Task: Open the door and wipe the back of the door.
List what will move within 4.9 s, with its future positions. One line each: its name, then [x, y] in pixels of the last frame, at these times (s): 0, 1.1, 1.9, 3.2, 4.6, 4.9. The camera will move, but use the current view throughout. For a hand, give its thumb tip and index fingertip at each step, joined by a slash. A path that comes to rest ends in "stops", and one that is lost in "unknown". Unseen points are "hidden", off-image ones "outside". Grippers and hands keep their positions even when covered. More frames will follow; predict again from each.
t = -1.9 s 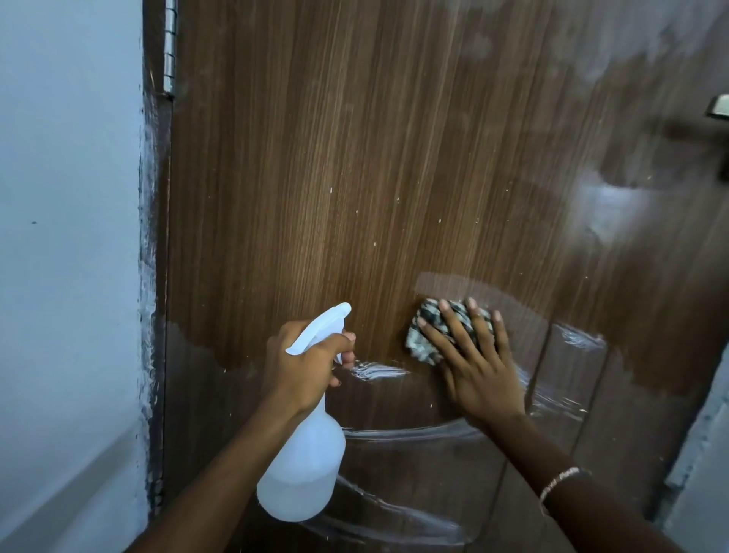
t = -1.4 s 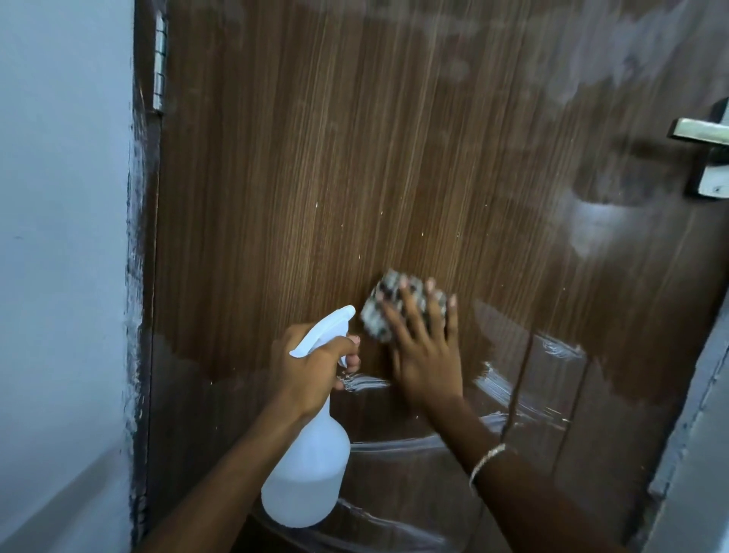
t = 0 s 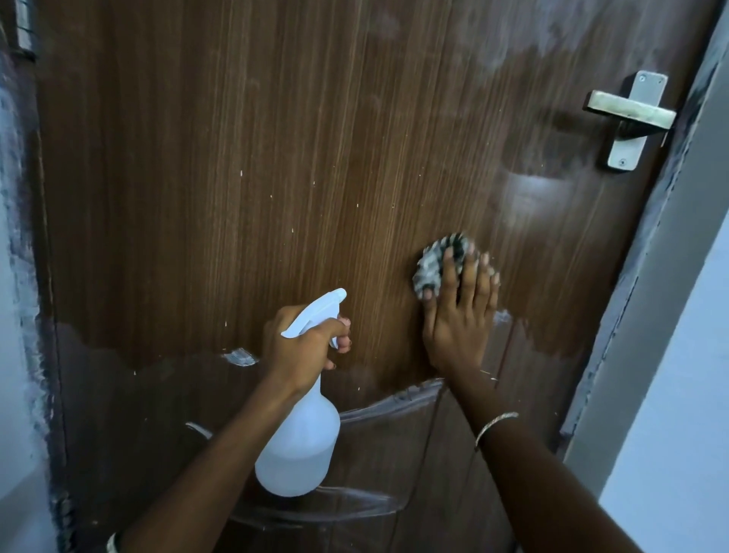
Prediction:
white spray bottle: [306, 414] [359, 434] [388, 438] [399, 475] [341, 509] [323, 507]
checkered cloth: [449, 267] [475, 358] [535, 319] [529, 397] [536, 413] [394, 371]
left hand: [341, 319]/[338, 317] [396, 346]/[387, 338] [427, 355]/[417, 347] [433, 396]/[429, 391] [373, 422]/[371, 418] [353, 421]/[357, 416]
right hand: [433, 289]/[456, 253] [456, 373]/[479, 339] [518, 332]/[551, 304] [515, 409]/[542, 385] [521, 414]/[555, 398] [374, 391]/[390, 355]

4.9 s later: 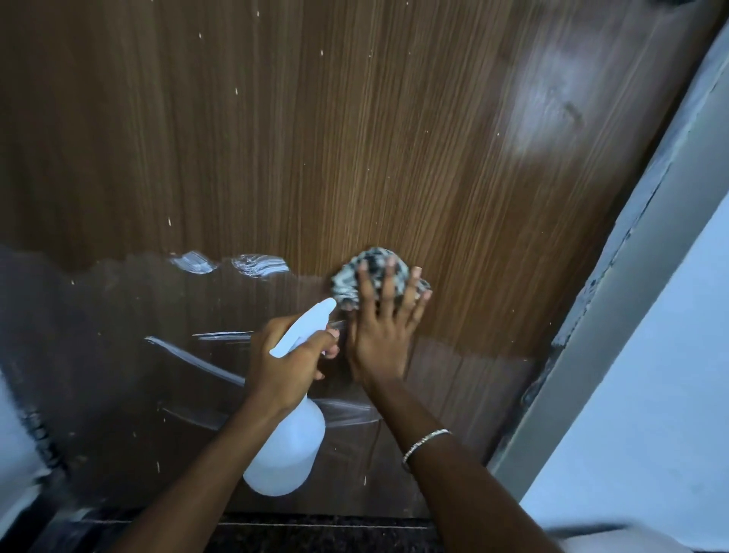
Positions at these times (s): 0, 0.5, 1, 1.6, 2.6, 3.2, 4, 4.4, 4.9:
white spray bottle: [292, 415] [259, 418] [217, 420] [161, 441] [72, 443] [16, 459] outside outside outside
checkered cloth: [376, 279] [448, 302] [272, 265] [255, 261] [105, 264] [179, 276] outside [31, 325] outside
left hand: [327, 330]/[331, 325] [294, 328]/[288, 321] [252, 325]/[251, 320] [191, 334]/[190, 338] [97, 324]/[90, 315] [38, 339]/[33, 333] outside outside outside
right hand: [353, 302]/[371, 262] [422, 319]/[441, 284] [275, 290]/[254, 252] [254, 286]/[228, 244] [109, 295]/[71, 255] [184, 304]/[143, 266] outside [35, 363]/outside [17, 329]/outside

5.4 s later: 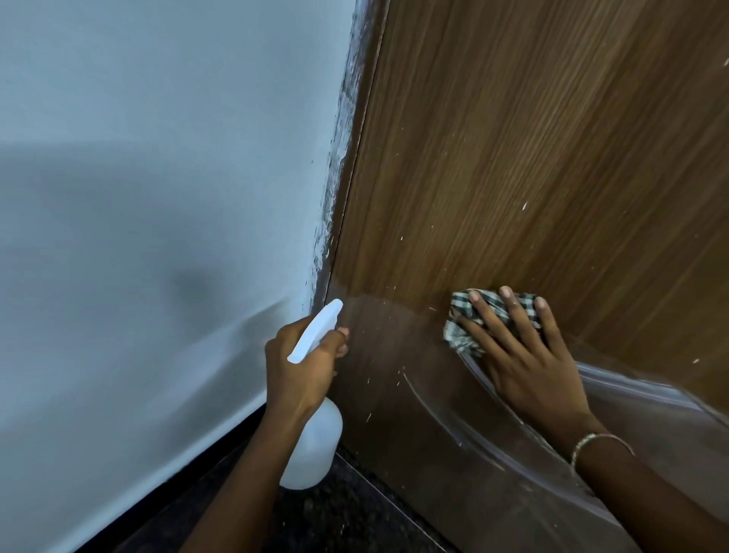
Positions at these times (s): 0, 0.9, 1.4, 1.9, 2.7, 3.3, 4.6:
white spray bottle: [310, 412] [317, 417] [311, 416] [322, 417] [364, 432] [404, 449] [483, 495]
checkered cloth: [490, 320] [440, 315] [385, 291] [418, 304] [473, 327] [543, 361] [670, 453]
left hand: [339, 324]/[334, 318] [356, 333]/[347, 330] [345, 333]/[340, 328] [355, 335]/[354, 334] [396, 347]/[391, 340] [443, 370]/[442, 364] [526, 419]/[531, 419]
right hand: [487, 346]/[472, 304] [442, 338]/[419, 301] [391, 311]/[365, 278] [425, 324]/[400, 289] [472, 348]/[454, 309] [537, 383]/[520, 339] [652, 480]/[646, 431]

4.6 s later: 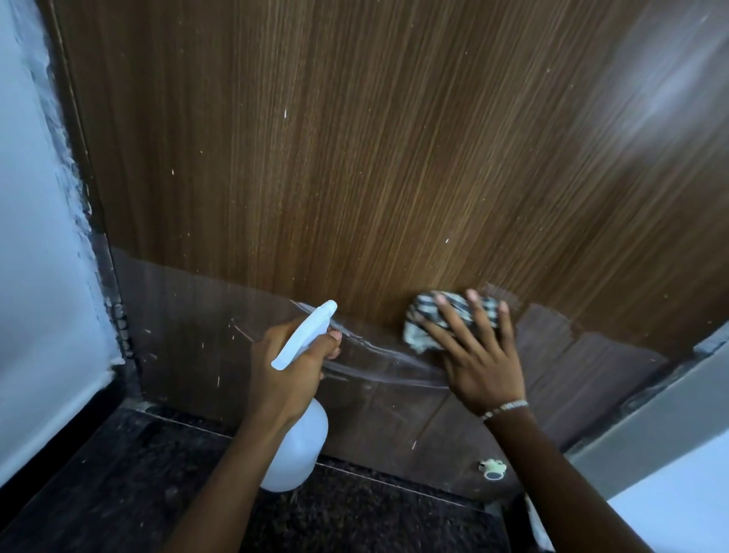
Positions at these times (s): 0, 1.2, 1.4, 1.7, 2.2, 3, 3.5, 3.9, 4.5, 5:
white spray bottle: [296, 413] [392, 392] [408, 390] [416, 402] [446, 404] [464, 411] [449, 434] [422, 461] [407, 475] [412, 480]
checkered cloth: [449, 320] [581, 272] [528, 334] [546, 344] [542, 382] [591, 393] [590, 382] [595, 387] [528, 447] [527, 425]
left hand: [331, 331]/[330, 329] [435, 317]/[432, 313] [451, 315]/[447, 312] [460, 330]/[455, 327] [490, 335]/[484, 330] [508, 345]/[506, 343] [494, 372]/[491, 368] [468, 401]/[465, 394] [458, 422]/[460, 421] [464, 424]/[461, 427]
right hand: [443, 345]/[430, 309] [547, 284]/[594, 251] [501, 348]/[532, 315] [513, 353]/[549, 320] [522, 394]/[554, 366] [570, 385]/[621, 380] [566, 384]/[614, 370] [569, 385]/[619, 376] [510, 441]/[552, 435] [505, 428]/[548, 414]

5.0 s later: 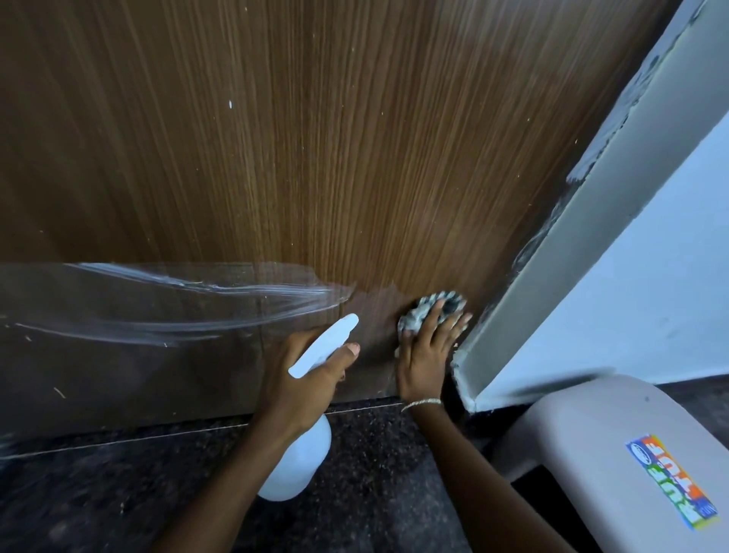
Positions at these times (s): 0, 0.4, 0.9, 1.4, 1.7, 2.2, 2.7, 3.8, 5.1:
white spray bottle: [302, 424] [288, 420] [293, 411] [268, 426] [289, 423] [277, 417] [241, 415] [159, 440] [38, 466]
checkered cloth: [431, 315] [438, 298] [420, 321] [423, 351] [436, 357] [373, 306] [341, 328] [271, 241] [205, 328]
left hand: [351, 341]/[348, 346] [334, 340]/[336, 334] [335, 336]/[338, 335] [312, 350]/[312, 339] [329, 351]/[329, 342] [313, 342]/[314, 333] [274, 333]/[272, 316] [189, 344]/[189, 333] [64, 344]/[52, 336]
right hand: [411, 325]/[448, 297] [407, 297]/[454, 285] [401, 344]/[428, 305] [394, 352]/[435, 346] [411, 355]/[444, 356] [349, 331]/[371, 285] [344, 349]/[313, 328] [264, 269]/[230, 230] [231, 343]/[166, 332]

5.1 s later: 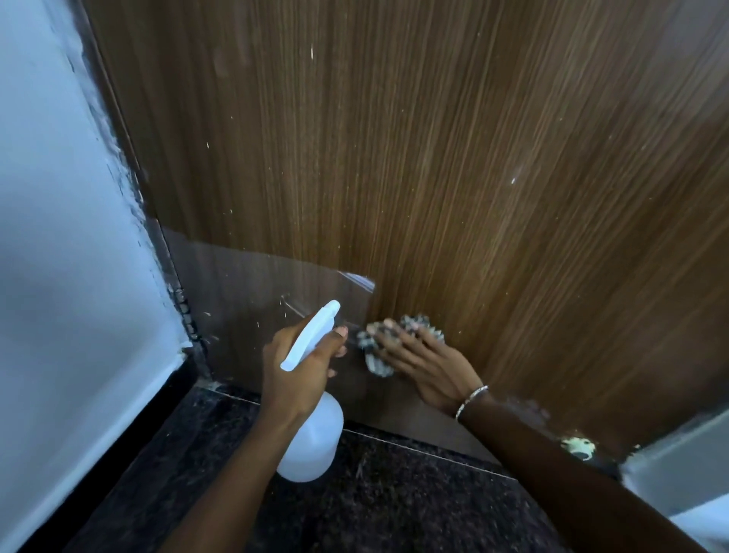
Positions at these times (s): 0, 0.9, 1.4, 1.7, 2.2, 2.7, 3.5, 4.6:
white spray bottle: [311, 407] [269, 412] [235, 422] [196, 429] [172, 408] [170, 401] [156, 403] [124, 408]
checkered cloth: [398, 343] [353, 279] [322, 347] [308, 255] [285, 282] [258, 194] [220, 205] [213, 313]
left hand: [339, 327]/[335, 319] [294, 331]/[292, 326] [259, 330]/[251, 323] [223, 329]/[218, 323] [183, 308]/[180, 301] [181, 311]/[181, 306] [168, 319]/[169, 314] [134, 326]/[142, 324]
right hand: [410, 362]/[375, 338] [364, 301]/[329, 272] [331, 370]/[302, 350] [323, 278]/[287, 247] [296, 306]/[266, 281] [267, 219]/[228, 175] [229, 230]/[186, 190] [226, 338]/[189, 313]

